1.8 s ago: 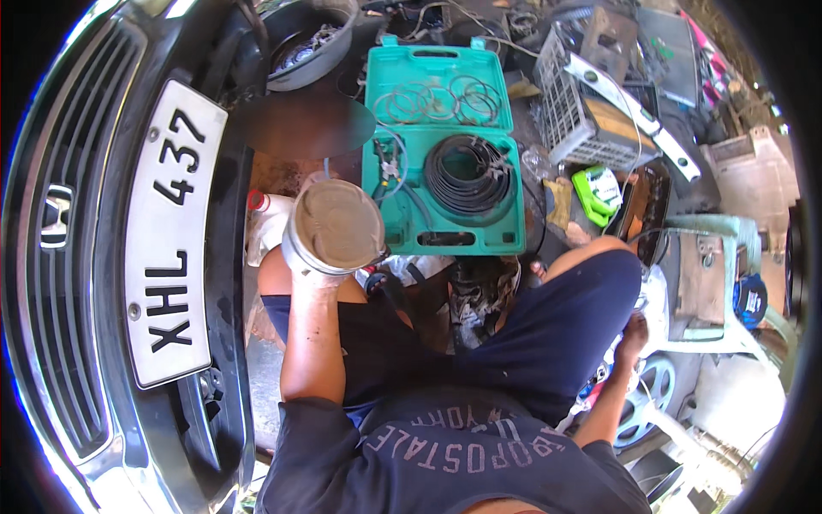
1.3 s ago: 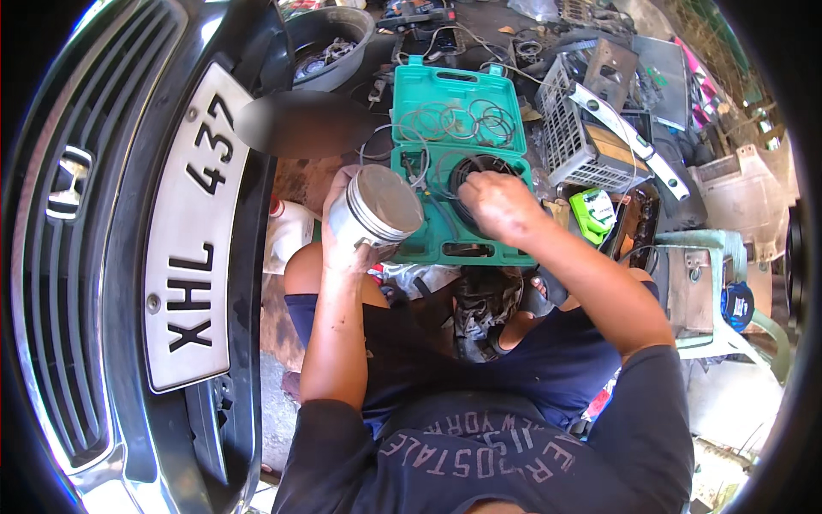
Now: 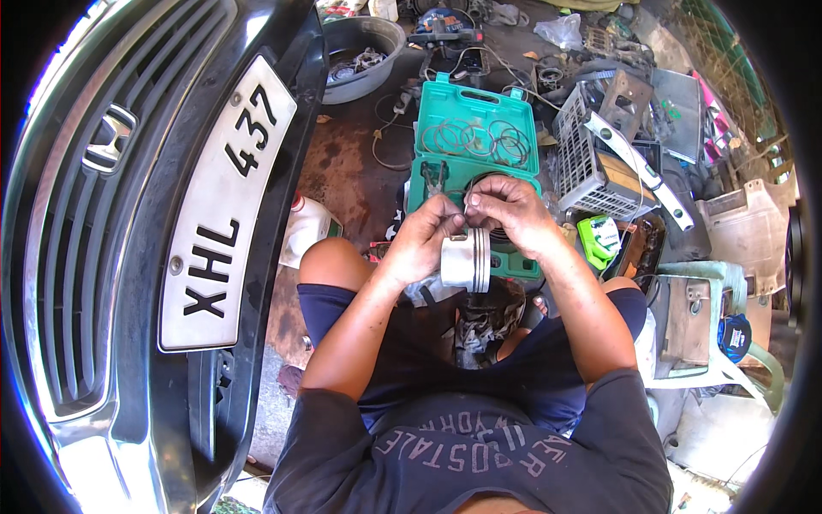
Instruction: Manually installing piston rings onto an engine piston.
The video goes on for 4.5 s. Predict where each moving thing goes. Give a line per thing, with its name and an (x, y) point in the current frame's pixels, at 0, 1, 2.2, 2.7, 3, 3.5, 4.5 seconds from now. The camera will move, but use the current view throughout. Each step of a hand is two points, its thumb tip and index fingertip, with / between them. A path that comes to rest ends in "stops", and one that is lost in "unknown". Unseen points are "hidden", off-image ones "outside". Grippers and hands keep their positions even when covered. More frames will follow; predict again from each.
silver piston with connecting rod: (465, 260) (477, 260) (462, 269) (451, 260) (444, 252) (452, 251) (456, 252)
thin metal piston ring: (485, 197) (482, 200) (469, 200) (470, 208) (501, 193) (502, 200) (495, 203)
left hand: (459, 221)/(459, 224) (465, 220)/(461, 220) (461, 226)/(460, 228) (452, 216)/(452, 219) (442, 209)/(444, 215) (445, 214)/(446, 216) (451, 213)/(457, 218)
right hand: (473, 199)/(468, 203) (472, 216)/(467, 205) (499, 192)/(483, 174) (497, 197)/(482, 181) (525, 182)/(515, 167) (496, 177)/(496, 170) (500, 173)/(496, 169)

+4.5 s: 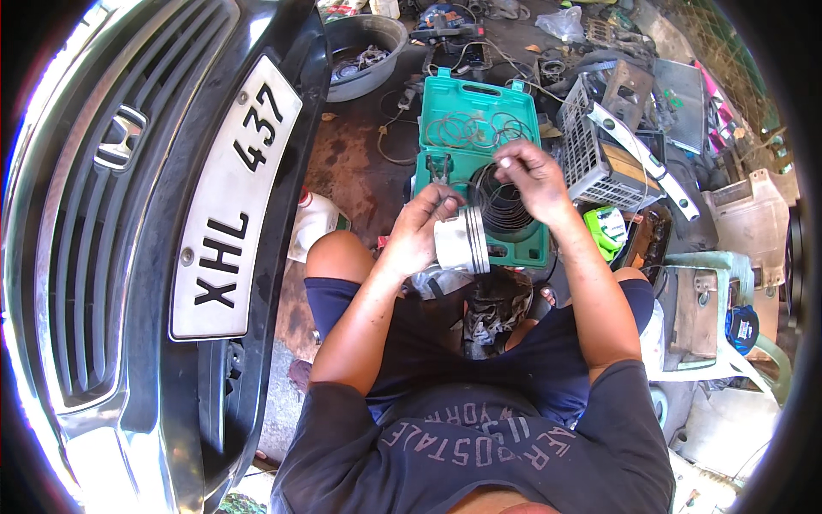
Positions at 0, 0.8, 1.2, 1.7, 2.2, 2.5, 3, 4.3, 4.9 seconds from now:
silver piston with connecting rod: (461, 242) (453, 202) (457, 209) (458, 217) (451, 222) (451, 225) (448, 222) stops
thin metal piston ring: (498, 193) (505, 211) (489, 209) (470, 212) (463, 219) (460, 221) (454, 215) (461, 209) (459, 210)
left hand: (454, 203)/(461, 208) (463, 222)/(439, 181) (462, 231)/(451, 180) (472, 246)/(458, 189) (454, 244)/(461, 196) (440, 235)/(464, 194) (411, 212)/(457, 194) (426, 188)/(464, 211) (397, 182)/(460, 202)
right hand: (502, 163)/(498, 159) (501, 185)/(496, 183) (481, 185)/(477, 182) (469, 185)/(463, 182) (458, 186)/(455, 187) (463, 189)/(455, 187) (475, 195)/(454, 182) (478, 197)/(474, 197) (479, 193)/(475, 190)

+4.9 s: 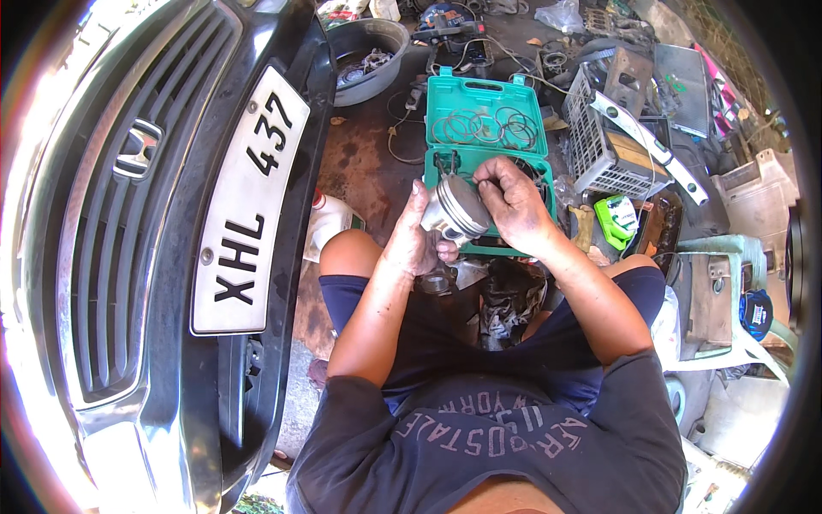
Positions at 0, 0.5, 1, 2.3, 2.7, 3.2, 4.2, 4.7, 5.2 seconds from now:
silver piston with connecting rod: (456, 211) (462, 211) (459, 205) (443, 203) (446, 203) (454, 200) (476, 216) (479, 218) (483, 232)
thin metal piston ring: (466, 203) (472, 206) (469, 226) (478, 204) (481, 204) (531, 208) (486, 213) (488, 215) (493, 223)
left hand: (405, 179)/(467, 196) (431, 200)/(459, 188) (491, 246)/(437, 181) (435, 194)/(435, 190) (423, 184)/(441, 190) (421, 183)/(461, 186) (469, 224)/(476, 185) (480, 236)/(478, 190) (472, 240)/(485, 208)
right hand: (485, 186)/(481, 183) (486, 184)/(478, 177) (495, 180)/(480, 173) (474, 215)/(484, 203) (479, 216)/(482, 204) (521, 188)/(522, 189) (482, 189)/(476, 182) (481, 189)/(476, 181) (494, 196)/(486, 190)

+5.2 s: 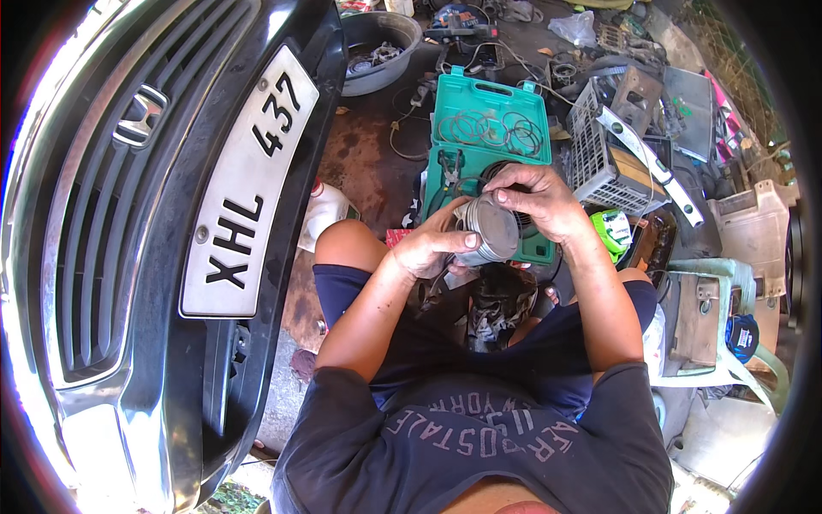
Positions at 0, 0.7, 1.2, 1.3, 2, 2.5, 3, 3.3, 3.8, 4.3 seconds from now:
silver piston with connecting rod: (485, 233) (486, 231) (483, 231) (481, 231) (483, 227) (463, 203) (462, 199) (464, 199) (471, 211) (489, 249)
thin metal piston ring: (496, 225) (493, 226) (491, 224) (489, 224) (490, 219) (467, 194) (466, 191) (467, 191) (483, 209) (502, 251)
left hand: (474, 240)/(488, 209) (476, 232)/(498, 218) (467, 232)/(495, 223) (464, 232)/(494, 222) (470, 215)/(496, 225) (434, 183)/(478, 192) (436, 184)/(475, 189) (437, 184)/(475, 191) (486, 231)/(471, 192) (500, 279)/(494, 222)
right hand: (499, 198)/(491, 192) (502, 198)/(502, 199) (499, 194)/(496, 201) (497, 194)/(495, 203) (491, 195)/(484, 202) (489, 200)/(482, 192) (494, 207)/(480, 186) (496, 211)/(481, 187) (499, 186)/(488, 175) (515, 233)/(512, 228)

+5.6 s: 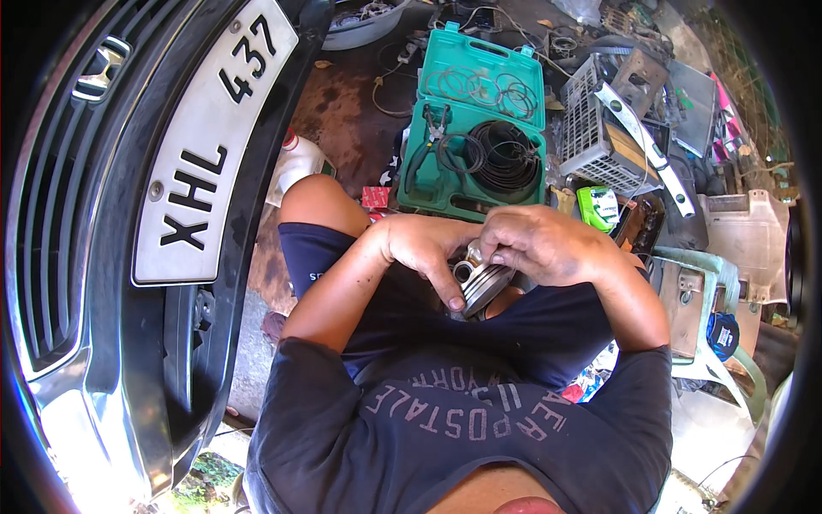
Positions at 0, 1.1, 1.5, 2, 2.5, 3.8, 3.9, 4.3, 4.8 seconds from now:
silver piston with connecting rod: (479, 279) (482, 204) (486, 204) (470, 174) (477, 182) (453, 172) (453, 177) (474, 206) (475, 201)
thin metal piston ring: (485, 285) (496, 203) (500, 202) (477, 167) (485, 175) (451, 179) (451, 185) (470, 210) (471, 208)
left hand: (455, 318)/(508, 276) (488, 245)/(490, 172) (490, 244)/(490, 171) (464, 163)/(468, 153) (453, 144)/(472, 165) (421, 142)/(476, 158) (421, 142)/(475, 158) (448, 168)/(480, 165) (446, 158)/(484, 169)
right hand: (496, 261)/(492, 254) (493, 219)/(493, 166) (497, 227)/(493, 172) (498, 212)/(503, 157) (497, 211)/(486, 159) (490, 189)/(487, 168) (499, 181)/(489, 170) (502, 201)/(497, 201) (500, 198)/(492, 204)

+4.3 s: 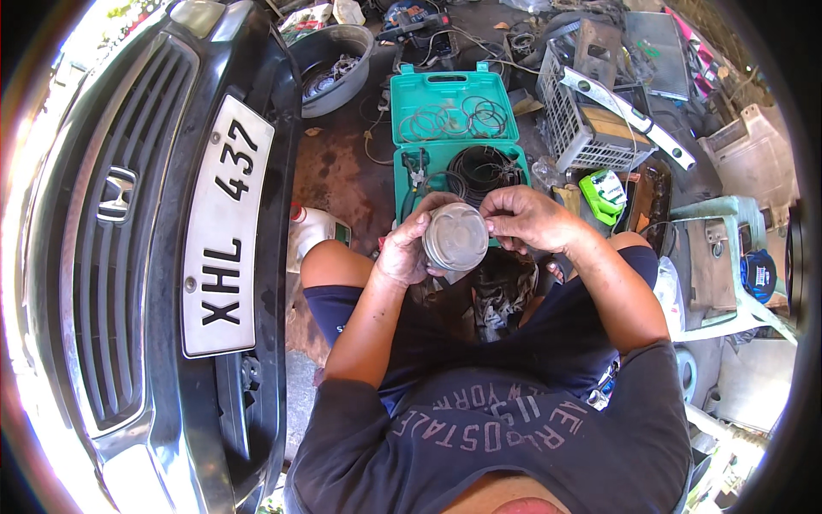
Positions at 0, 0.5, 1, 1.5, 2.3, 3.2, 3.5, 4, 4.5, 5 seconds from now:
silver piston with connecting rod: (456, 238) (456, 233) (454, 223) (451, 216) (445, 205) (444, 204) (443, 201) (434, 198) (440, 201) (443, 202)
thin metal piston ring: (453, 243) (453, 241) (454, 228) (451, 219) (448, 202) (448, 203) (447, 200) (437, 197) (444, 199) (447, 201)
left hand: (419, 213)/(456, 198) (417, 204)/(459, 201) (418, 193)/(459, 197) (414, 188)/(455, 193) (411, 184)/(443, 186) (421, 190)/(429, 175) (418, 188)/(426, 175) (416, 196)/(413, 175) (442, 212)/(417, 180) (451, 217)/(419, 182)
right hand: (482, 226)/(479, 226) (480, 223)/(477, 230) (487, 217)/(478, 224) (481, 212)/(475, 219) (475, 206)/(470, 199) (479, 209)/(463, 198) (475, 204)/(463, 197) (469, 202)/(461, 196) (475, 208)/(463, 200) (477, 207)/(462, 203)

